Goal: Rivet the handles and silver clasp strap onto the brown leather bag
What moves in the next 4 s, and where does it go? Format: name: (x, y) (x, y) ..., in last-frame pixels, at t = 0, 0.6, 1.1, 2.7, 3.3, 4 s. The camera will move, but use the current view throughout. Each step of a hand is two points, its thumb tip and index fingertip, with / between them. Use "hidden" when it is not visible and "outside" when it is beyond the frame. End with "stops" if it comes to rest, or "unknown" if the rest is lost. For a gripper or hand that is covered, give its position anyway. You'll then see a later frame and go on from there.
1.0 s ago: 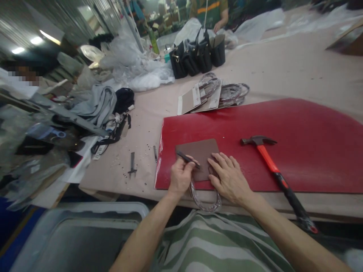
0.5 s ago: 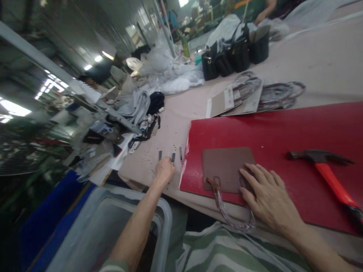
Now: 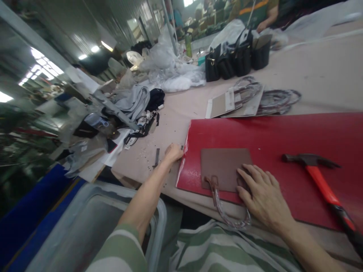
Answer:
claw hammer with orange and black handle: (326, 192) (326, 192) (326, 192) (338, 208) outside (321, 192)
thin round metal punch: (182, 149) (220, 167) (224, 170) (229, 176) stops
left hand: (182, 154)/(181, 155) (224, 169)/(221, 167) (227, 170)/(223, 171) (229, 177)/(232, 181) stops
right hand: (240, 184)/(238, 171) (240, 186)/(237, 171) (240, 187)/(238, 172) (320, 194)/(325, 201) (320, 201)/(325, 215) (313, 184)/(321, 202)

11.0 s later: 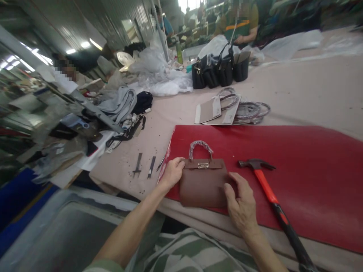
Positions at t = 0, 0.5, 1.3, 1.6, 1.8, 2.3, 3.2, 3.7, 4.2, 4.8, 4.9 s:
brown leather bag panel with silver clasp and handle: (204, 182) (201, 192) stops
wide-headed steel pronged punch: (138, 165) (138, 165) (138, 165) (138, 165) (138, 165) (137, 158) (137, 161) (160, 172) (155, 172) (165, 175) (165, 174)
left hand: (183, 163)/(188, 161) (179, 169)/(182, 164) (161, 172)/(164, 168) (157, 169)/(160, 166) (161, 169)/(164, 168) (144, 164)/(145, 162) (144, 164)/(140, 166) (166, 175)/(166, 172) (165, 175)/(165, 171) (175, 178)/(174, 173) (175, 178)/(174, 173)
right hand: (227, 185)/(228, 175) (220, 182)/(220, 174) (208, 179)/(208, 171) stops

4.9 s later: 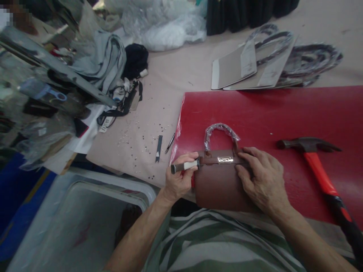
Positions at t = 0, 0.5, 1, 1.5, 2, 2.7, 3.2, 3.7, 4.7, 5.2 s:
wide-headed steel pronged punch: (185, 165) (188, 168) (186, 163) (191, 160) (198, 159) (200, 155) (201, 157) (201, 157) (198, 159) (199, 160)
left hand: (196, 167)/(195, 161) (196, 166)/(197, 163) (195, 164)/(195, 160) (198, 162)/(198, 159) (202, 162)/(204, 159) stops

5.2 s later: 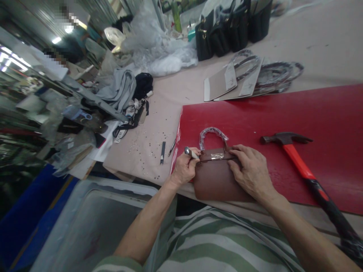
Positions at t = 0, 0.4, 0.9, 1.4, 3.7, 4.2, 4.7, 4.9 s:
claw hammer with orange and black handle: (307, 175) (307, 175) (307, 175) (307, 175) hidden (312, 168) (314, 169) (314, 169)
wide-headed steel pronged punch: (191, 153) (189, 153) (188, 153) (190, 157) (198, 154) (197, 152) (196, 160) (183, 153)

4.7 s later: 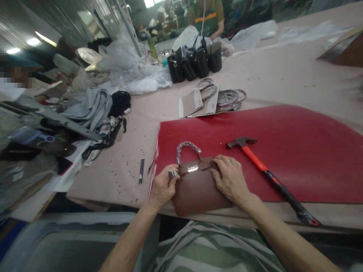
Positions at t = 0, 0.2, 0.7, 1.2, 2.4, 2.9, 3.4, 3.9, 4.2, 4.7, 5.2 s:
wide-headed steel pronged punch: (173, 175) (160, 168) (179, 168) (186, 164) (186, 162) (191, 165) (191, 165) (197, 167) (196, 165) (201, 169) (202, 166)
left hand: (175, 174)/(178, 171) (169, 171)/(172, 169) (187, 169)/(188, 166) (195, 165)/(197, 161) (195, 164)/(196, 162) (198, 167)/(200, 164) (199, 166)/(200, 164) (204, 167)/(205, 164) (203, 166)/(205, 163) (205, 167)/(208, 165) (205, 167)/(209, 164)
right hand: (212, 168)/(211, 163) (213, 169)/(211, 162) (212, 168)/(211, 158) (214, 169)/(213, 165) (215, 170)/(210, 160) (217, 173)/(210, 172) (217, 173)/(207, 174) stops

